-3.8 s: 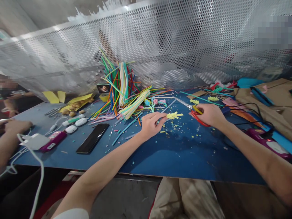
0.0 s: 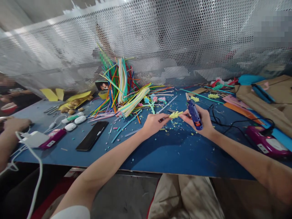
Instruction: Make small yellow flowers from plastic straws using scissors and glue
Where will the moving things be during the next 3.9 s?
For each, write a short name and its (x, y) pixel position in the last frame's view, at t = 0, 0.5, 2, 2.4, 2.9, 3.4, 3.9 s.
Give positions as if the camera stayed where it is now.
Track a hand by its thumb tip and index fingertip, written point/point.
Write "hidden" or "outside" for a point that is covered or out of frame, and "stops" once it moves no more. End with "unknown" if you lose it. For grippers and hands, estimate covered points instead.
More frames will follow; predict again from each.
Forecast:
blue hot glue gun: (193, 113) (194, 113) (190, 115) (190, 115) (205, 106) (201, 110) (197, 115)
left hand: (171, 119)/(170, 119) (172, 119)/(170, 120) (171, 120)/(171, 118) (170, 119)/(170, 118) (167, 115)/(167, 113) stops
right hand: (180, 119)/(184, 115) (181, 117)/(186, 116) (181, 120)/(184, 115) (181, 119)/(185, 117) (196, 114)/(198, 107) unknown

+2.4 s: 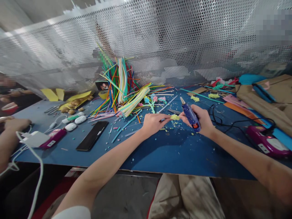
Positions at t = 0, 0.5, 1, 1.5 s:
blue hot glue gun: (190, 115) (205, 106) (201, 110) (197, 114)
right hand: (182, 119)/(185, 116) (196, 114)/(198, 107) unknown

